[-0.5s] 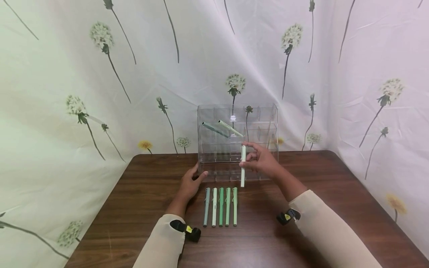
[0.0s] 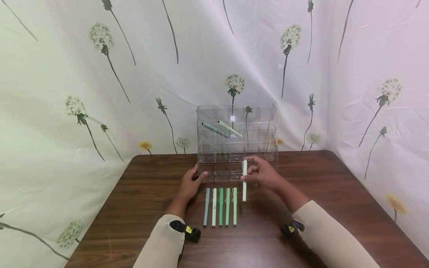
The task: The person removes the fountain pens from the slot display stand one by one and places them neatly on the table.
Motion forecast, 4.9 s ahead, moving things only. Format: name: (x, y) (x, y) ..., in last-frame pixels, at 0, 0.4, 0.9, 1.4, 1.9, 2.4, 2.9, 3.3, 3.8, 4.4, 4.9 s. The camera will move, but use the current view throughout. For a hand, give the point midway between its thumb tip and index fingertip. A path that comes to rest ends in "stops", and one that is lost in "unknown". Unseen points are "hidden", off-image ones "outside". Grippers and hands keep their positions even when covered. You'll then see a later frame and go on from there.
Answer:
pale mint fountain pen: (245, 180) (246, 194) (245, 200) (244, 203) (243, 205) stops
right hand: (234, 168) (234, 182) (233, 188) (233, 191) (231, 193) (231, 194) (231, 191) (232, 190) (234, 181) (232, 169) (230, 154)

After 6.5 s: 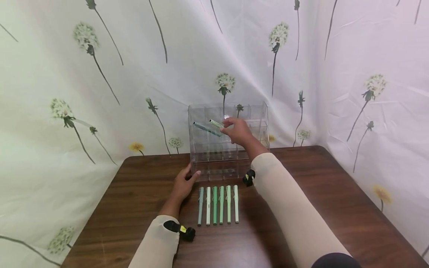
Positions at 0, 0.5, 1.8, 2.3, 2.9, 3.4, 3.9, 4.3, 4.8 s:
pale green fountain pen: (222, 127) (222, 126) (224, 117) (225, 121) (236, 145) (239, 162) (244, 177) (245, 183) (247, 190)
right hand: (212, 127) (210, 128) (210, 118) (213, 122) (225, 144) (224, 147) (231, 164) (233, 171) (235, 178)

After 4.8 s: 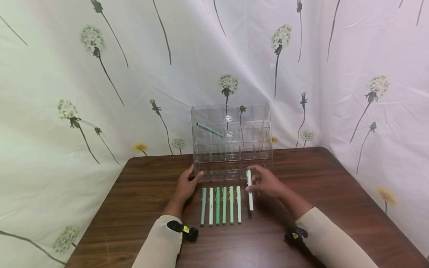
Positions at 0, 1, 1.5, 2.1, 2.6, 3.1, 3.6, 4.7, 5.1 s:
pale green fountain pen: (250, 191) (249, 199) (247, 201) stops
right hand: (238, 178) (236, 188) (235, 190) (234, 190) (234, 191) (235, 190) (236, 189) (236, 183) (232, 169)

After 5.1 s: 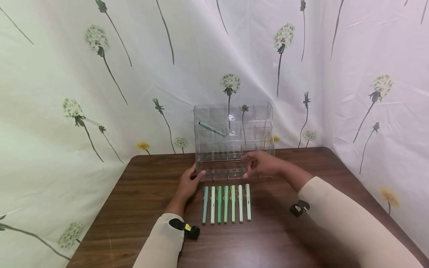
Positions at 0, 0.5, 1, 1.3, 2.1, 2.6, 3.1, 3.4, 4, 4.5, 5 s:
gray-teal fountain pen: (212, 130) (212, 130) (212, 130) (212, 130) (212, 130) (212, 130) (213, 129) (214, 127) (217, 120) (221, 107) (229, 111)
right hand: (234, 168) (230, 150) (225, 133) (219, 125) (204, 127) (201, 130) (201, 130) (201, 126) (204, 118) (210, 106) (217, 109)

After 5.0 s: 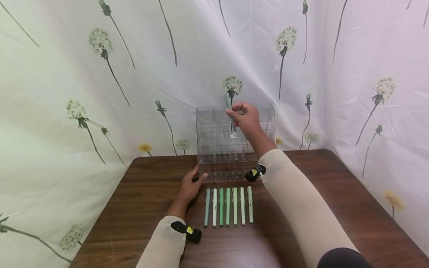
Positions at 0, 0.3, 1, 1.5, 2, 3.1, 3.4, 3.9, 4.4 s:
gray-teal fountain pen: (231, 113) (235, 121) (243, 147) (252, 163) (259, 179) (260, 198) (260, 200) (259, 203) (259, 204)
right hand: (219, 111) (223, 115) (231, 132) (240, 149) (247, 166) (249, 185) (248, 187) (247, 191) (246, 192)

